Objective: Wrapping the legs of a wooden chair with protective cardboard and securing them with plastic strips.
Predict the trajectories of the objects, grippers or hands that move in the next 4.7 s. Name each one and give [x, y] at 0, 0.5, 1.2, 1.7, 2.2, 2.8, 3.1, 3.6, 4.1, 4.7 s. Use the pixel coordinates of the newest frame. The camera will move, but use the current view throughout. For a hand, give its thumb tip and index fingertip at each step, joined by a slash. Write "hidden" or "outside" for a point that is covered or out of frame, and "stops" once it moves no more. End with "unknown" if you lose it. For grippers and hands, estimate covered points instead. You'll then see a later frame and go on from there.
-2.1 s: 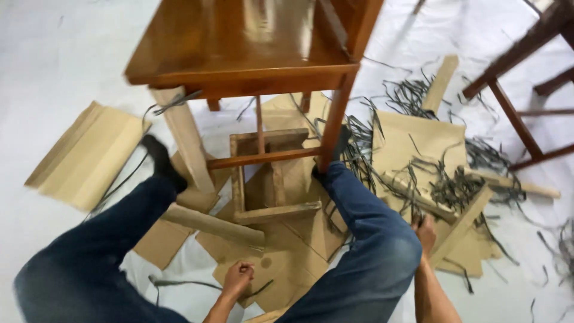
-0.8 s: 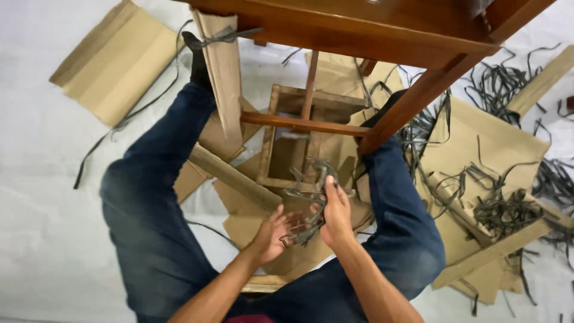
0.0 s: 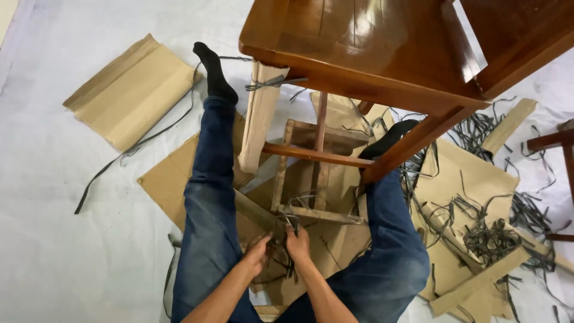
bunch of dark plastic strips: [285, 240] [280, 243] [285, 236] [289, 242] [351, 221] [357, 216] [362, 207] [362, 203] [333, 212] [333, 212]
dark plastic strip: hidden hidden hidden hidden [297, 239] [307, 222] [313, 233] [309, 216] [302, 224] [320, 199]
left hand: [269, 234]/[272, 235] [273, 244]/[274, 242] [275, 244]/[272, 243] [276, 243]/[275, 242] [278, 253]/[275, 241] [271, 236]/[268, 238] [264, 257]/[265, 254] [248, 213]/[249, 215] [301, 244]/[300, 240] [272, 190]/[268, 187]
right hand: [289, 224]/[287, 229] [285, 229]/[288, 235] [293, 231]/[297, 232] [297, 228]/[293, 226] [357, 218]/[356, 209] [363, 215]/[359, 214] [367, 210]/[363, 216] [370, 209]/[369, 212] [311, 226]/[310, 216] [383, 210]/[373, 220]

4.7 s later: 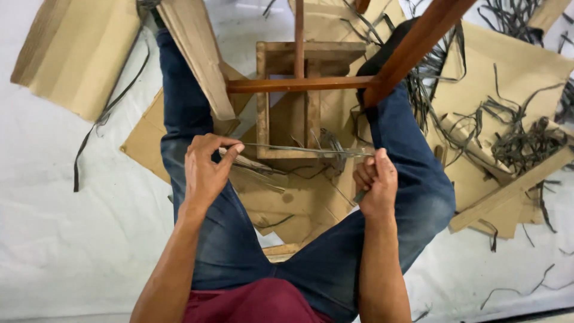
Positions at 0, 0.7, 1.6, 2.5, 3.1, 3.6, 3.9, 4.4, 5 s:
dark plastic strip: [303, 149] [253, 176] hidden [177, 29] [203, 74] [173, 56] [155, 45] [157, 62] [183, 52]
left hand: [240, 146]/[236, 143] [222, 160]/[219, 157] outside [141, 39]/[133, 22] [161, 72]/[148, 56] [172, 83]/[159, 68] [181, 82]/[166, 65] [114, 40]/[114, 19] [178, 37]/[188, 48]
right hand: [384, 152]/[371, 165] [282, 164]/[279, 176] [252, 6]/outside [226, 49]/[201, 23] [214, 51]/[191, 40] [186, 48]/[180, 36] [182, 59]/[154, 34] [169, 50]/[168, 47] [195, 52]/[184, 46]

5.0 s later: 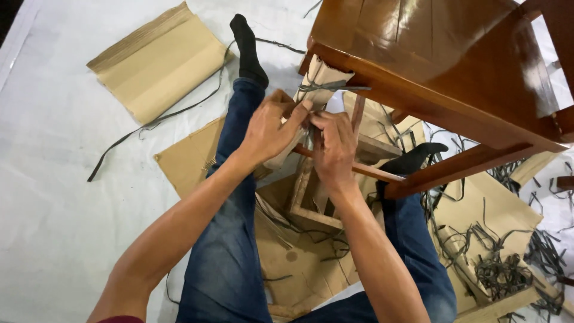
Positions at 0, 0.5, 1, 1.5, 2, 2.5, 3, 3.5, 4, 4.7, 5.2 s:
dark plastic strip: [306, 118] [309, 106] [308, 105] [311, 105] [310, 109] [306, 116] [297, 112] [303, 116] [300, 113] [307, 122] [310, 112]
left hand: [308, 108]/[302, 114] [278, 97]/[285, 101] [276, 82]/[279, 88] [279, 83]/[281, 88] [298, 108]/[297, 99] [304, 121]/[300, 115] [280, 105]/[286, 109] [303, 128]/[303, 117] [289, 112]/[297, 103] [302, 117]/[300, 109] [308, 109]/[301, 110]
right hand: [316, 122]/[317, 118] [334, 120]/[334, 120] [345, 123]/[341, 127] [332, 115]/[328, 112] [319, 118]/[323, 115] [312, 124]/[311, 107] [312, 121]/[310, 113] [303, 125]/[301, 107] [308, 121]/[303, 116] [315, 130]/[314, 115] [315, 116]/[320, 108]

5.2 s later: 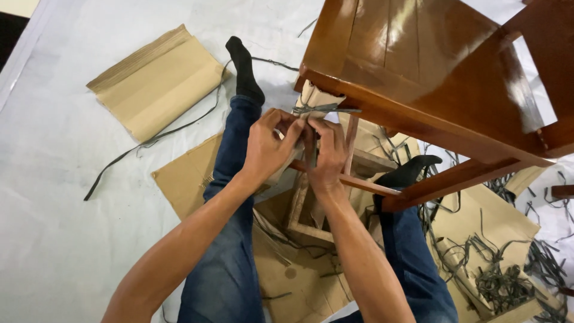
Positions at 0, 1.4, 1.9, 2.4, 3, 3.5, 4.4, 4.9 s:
left hand: [300, 122]/[294, 123] [350, 267]/[349, 256] unknown
right hand: [308, 128]/[312, 121] [308, 247]/[303, 238] [291, 238]/[295, 230] [288, 233]/[289, 230] [283, 239]/[284, 234] [294, 239]/[303, 241] [279, 246]/[281, 237] [276, 243]/[278, 240]

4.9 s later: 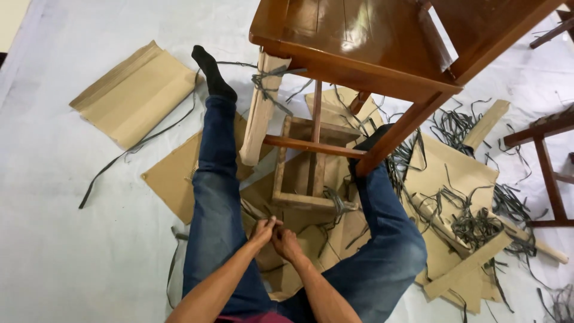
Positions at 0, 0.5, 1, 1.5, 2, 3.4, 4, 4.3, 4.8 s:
dark plastic strip: [276, 225] [274, 223] [282, 228] [289, 223] [288, 228] hidden [250, 117] [251, 115] [253, 138]
left hand: [275, 216]/[282, 224] [263, 209]/[272, 214] [280, 223]/[278, 236] [285, 237]/[285, 245] [284, 241]/[284, 250] [261, 92]/[269, 93] [236, 114]/[246, 115] [239, 110]/[250, 111] [239, 129]/[248, 129]
right hand: [271, 233]/[273, 231] [273, 230]/[274, 231] [287, 226]/[290, 230] [288, 222]/[285, 226] [301, 210]/[292, 213] [276, 111]/[276, 110] [290, 142]/[289, 141] [293, 134]/[293, 139] [269, 150]/[269, 147]

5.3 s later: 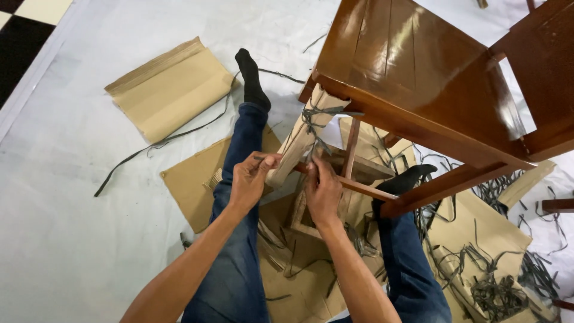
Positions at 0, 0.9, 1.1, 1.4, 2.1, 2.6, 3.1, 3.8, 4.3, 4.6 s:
dark plastic strip: [285, 160] [284, 163] [282, 157] [284, 158] [292, 154] [298, 152] [298, 147] [294, 140] [293, 137] [292, 142]
left hand: [271, 159]/[278, 159] [284, 180]/[287, 173] [292, 179]/[295, 169] [296, 176]/[298, 166] [287, 152]/[290, 150] [297, 147]/[289, 154] [280, 129]/[280, 135] [279, 127]/[278, 132] [276, 131]/[275, 137] [280, 152]/[280, 146]
right hand: [309, 165]/[310, 157] [296, 164]/[292, 153] [296, 162]/[291, 149] [297, 166]/[290, 149] [302, 167]/[295, 155] [299, 163]/[303, 158] [310, 161]/[310, 161] [303, 147]/[302, 144] [303, 147]/[303, 141] [300, 144]/[299, 135]

